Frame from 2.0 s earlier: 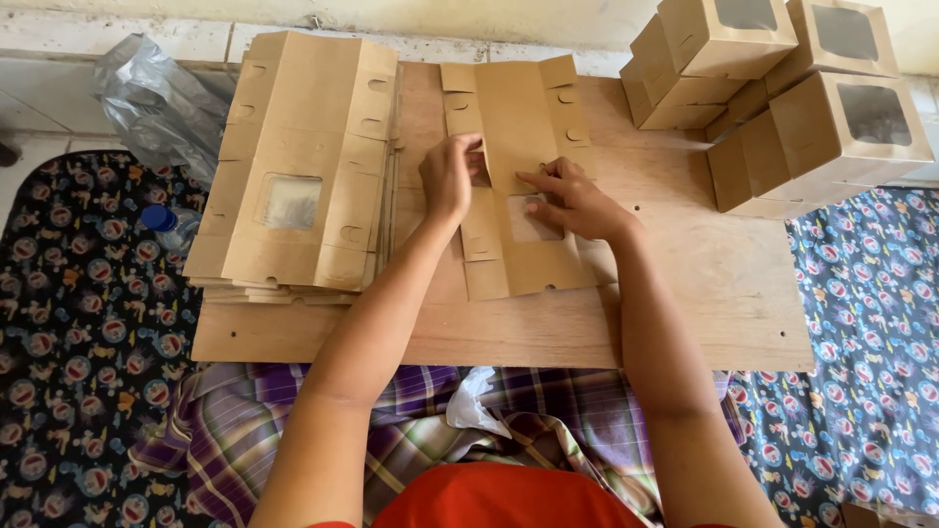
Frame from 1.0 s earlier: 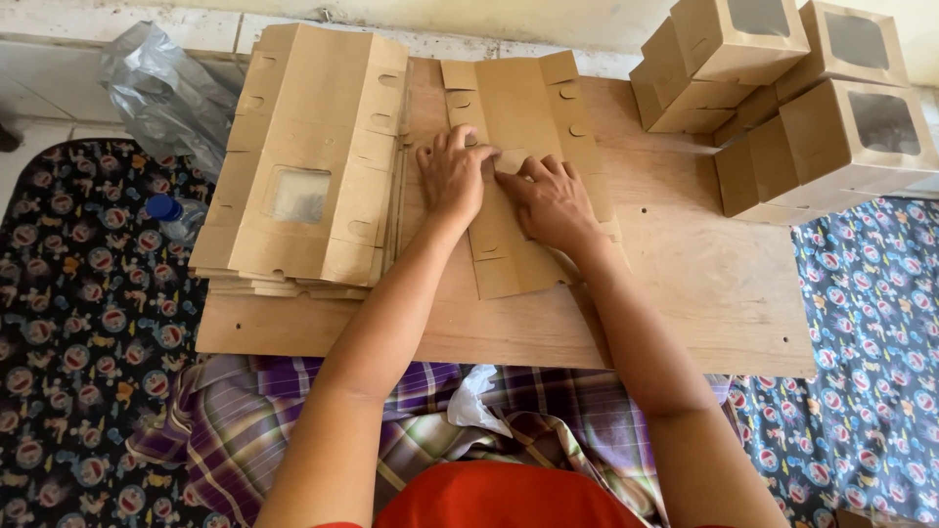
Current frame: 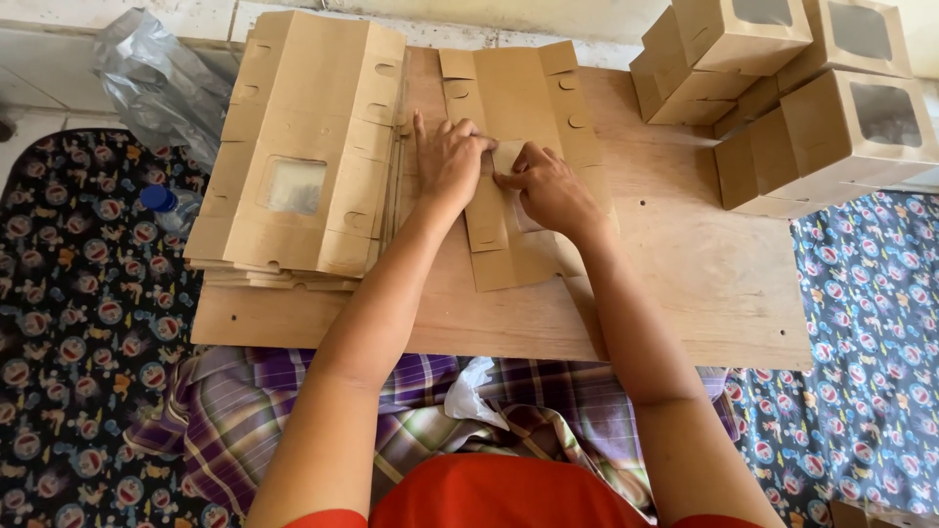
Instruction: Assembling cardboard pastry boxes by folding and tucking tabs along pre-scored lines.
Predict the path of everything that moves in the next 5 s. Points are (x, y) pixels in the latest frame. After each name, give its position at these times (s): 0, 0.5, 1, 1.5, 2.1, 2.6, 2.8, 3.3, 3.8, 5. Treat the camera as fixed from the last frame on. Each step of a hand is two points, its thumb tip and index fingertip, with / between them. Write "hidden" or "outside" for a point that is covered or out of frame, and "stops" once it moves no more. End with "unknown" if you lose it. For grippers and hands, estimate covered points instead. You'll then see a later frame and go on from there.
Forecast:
brown cardboard pastry box blank with window: (525, 161) (523, 156) (517, 146) (515, 143) (523, 139) (522, 136) (523, 132) (529, 133) (530, 135) (536, 142)
left hand: (480, 145)/(493, 150) (474, 144)/(496, 145) (472, 140)/(492, 134) (461, 134)/(477, 133) (474, 149)/(484, 129) (489, 175)/(492, 161) (491, 169)/(487, 141) (500, 174)/(467, 107) (550, 269)/(500, 218) (551, 283)/(501, 224)
right hand: (530, 189)/(497, 183) (512, 206)/(495, 181) (505, 187)/(491, 167) (503, 179)/(491, 161) (503, 172)/(497, 157) (504, 173)/(508, 132) (499, 199)/(503, 144) (491, 211)/(505, 140) (491, 200)/(505, 140) (487, 183)/(508, 144)

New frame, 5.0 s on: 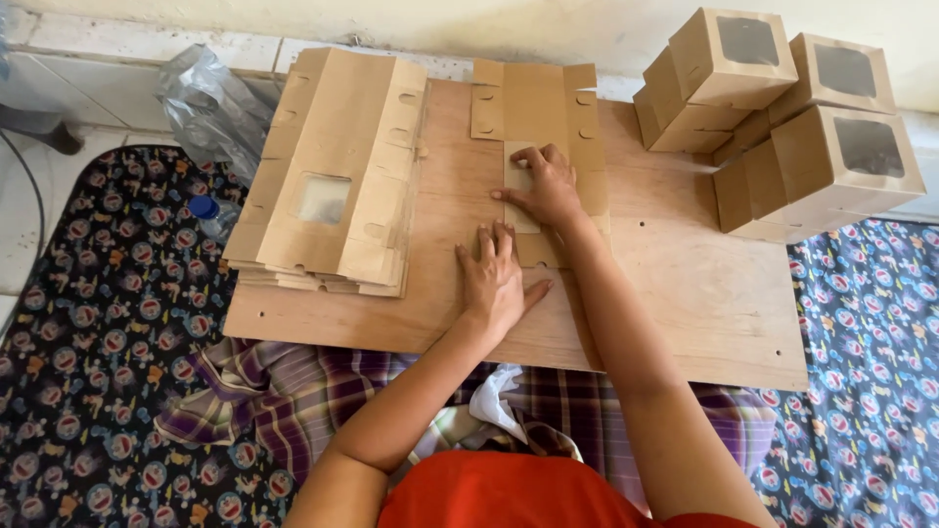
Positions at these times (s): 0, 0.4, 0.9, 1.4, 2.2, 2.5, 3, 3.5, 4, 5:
brown cardboard pastry box blank with window: (538, 158) (542, 159) (533, 160) (524, 158) (539, 152) (540, 152) (532, 151) (518, 150) (536, 145) (547, 148)
left hand: (550, 286)/(505, 231) (535, 275)/(507, 224) (517, 261)/(481, 245) (506, 240)/(497, 218) (511, 207)/(510, 203) (508, 196)/(514, 194) (478, 223)/(514, 175) (540, 205)/(529, 170) (533, 224)/(550, 151) (496, 147)/(511, 121)
right hand: (494, 195)/(514, 161) (500, 219)/(504, 180) (495, 212)/(505, 173) (515, 198)/(516, 181) (500, 234)/(524, 161) (501, 218)/(515, 166) (593, 168)/(610, 181) (561, 176)/(575, 172) (593, 160)/(593, 153) (526, 201)/(524, 194)

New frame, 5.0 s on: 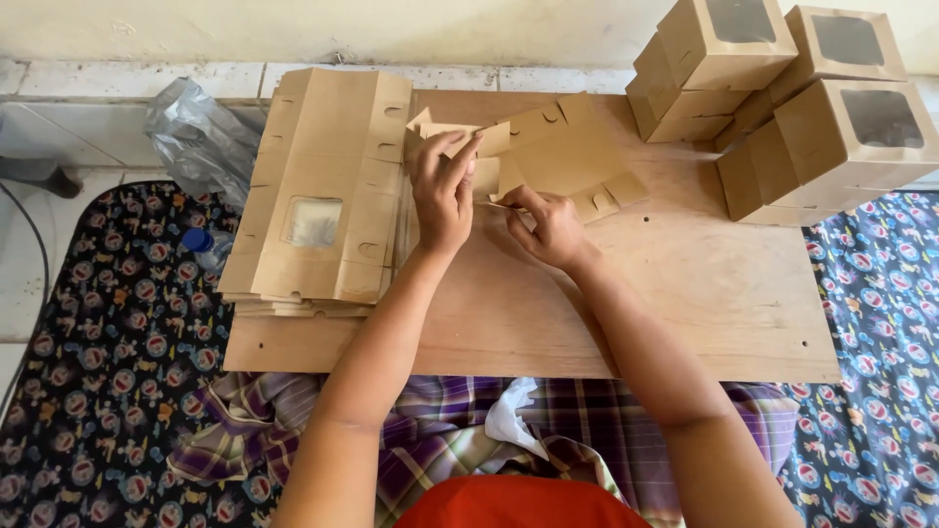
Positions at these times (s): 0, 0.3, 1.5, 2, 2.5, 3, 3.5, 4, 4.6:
brown cardboard pastry box blank with window: (525, 155) (530, 157) (522, 160) (521, 163) (525, 159) (523, 156) (514, 155) (509, 155) (505, 174)
left hand: (470, 161)/(482, 133) (480, 165)/(470, 166) (485, 206)/(492, 205) (486, 209)/(487, 209) (488, 215)/(487, 213) (492, 242)/(488, 213) (483, 236)/(479, 213) (488, 202)/(473, 181) (506, 227)/(501, 194)
right hand: (512, 212)/(509, 205) (518, 201)/(518, 192) (501, 219)/(511, 227) (495, 223)/(509, 231) (495, 225)/(511, 231) (498, 220)/(511, 226) (502, 228)/(498, 208) (495, 217)/(499, 197) (510, 238)/(508, 217)

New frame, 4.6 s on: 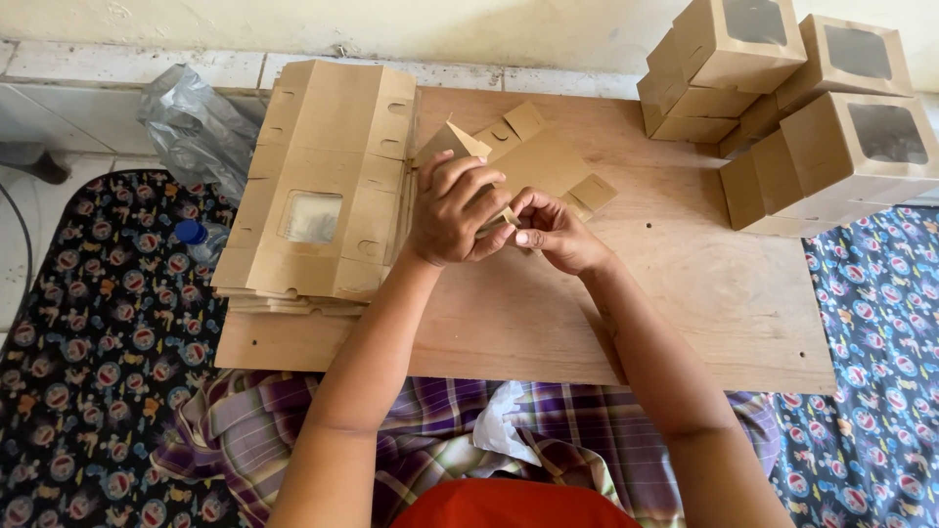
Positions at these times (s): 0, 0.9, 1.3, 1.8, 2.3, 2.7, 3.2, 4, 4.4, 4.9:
brown cardboard pastry box blank with window: (514, 173) (531, 206) (507, 250) (537, 250) (536, 251) (525, 244) (506, 187) (525, 143) (508, 146) (499, 147)
left hand: (514, 228)/(509, 194) (497, 187)/(486, 157) (479, 162)/(495, 152) (523, 186)/(525, 180) (517, 194)/(527, 150) (476, 170)/(474, 129) (409, 146)/(395, 112) (426, 143)/(417, 133) (446, 144)/(444, 138) (487, 179)/(494, 169)
right hand: (516, 239)/(514, 217) (503, 225)/(503, 213) (495, 225)/(490, 176) (529, 194)/(542, 190) (525, 195)/(535, 210) (499, 225)/(492, 175) (522, 209)/(523, 198) (500, 244)/(512, 174) (523, 209)/(515, 191) (528, 205)/(518, 187)

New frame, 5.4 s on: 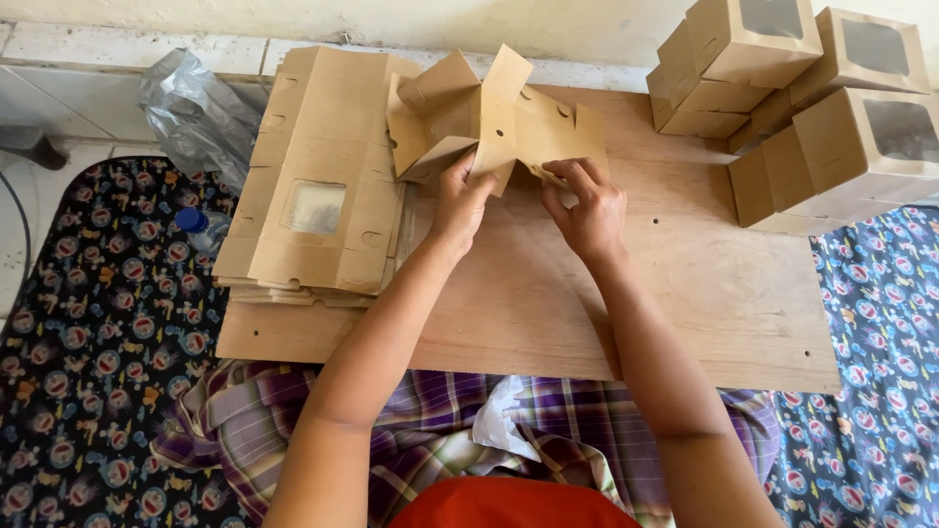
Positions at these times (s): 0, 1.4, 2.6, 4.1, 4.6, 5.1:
brown cardboard pastry box blank with window: (499, 129) (519, 137) (483, 145) (492, 139) stops
left hand: (497, 179)/(501, 151) (519, 182)/(519, 181) (517, 171)/(517, 172) (527, 176)/(521, 179) (529, 179)/(522, 183) (533, 186)/(526, 186)
right hand: (547, 177)/(547, 170) (613, 133)/(582, 164) (562, 163)/(563, 168) (547, 174)/(549, 173) (548, 174)/(550, 175) (542, 175)/(545, 182)

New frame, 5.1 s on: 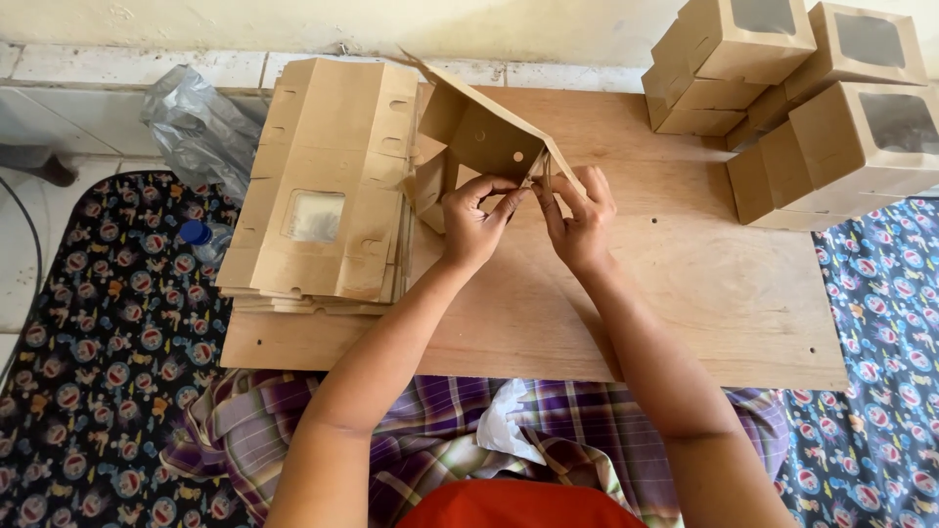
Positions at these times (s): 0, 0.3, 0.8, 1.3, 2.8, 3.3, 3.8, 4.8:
brown cardboard pastry box blank with window: (490, 147) (487, 142) (489, 141) (483, 133) (554, 124) (544, 120) (519, 124) (508, 128)
left hand: (528, 191)/(521, 191) (522, 182)/(518, 175) (528, 189)/(525, 179) (525, 182)/(524, 172) (505, 194)/(508, 155) (480, 166)/(487, 167) (518, 183)/(513, 198) (520, 189)/(518, 198)
right hand: (537, 180)/(541, 187) (539, 182)/(545, 189) (536, 185)/(537, 193) (525, 187)/(518, 185) (561, 172)/(560, 182) (544, 191)/(549, 185) (532, 195)/(555, 186) (528, 208)/(555, 192)

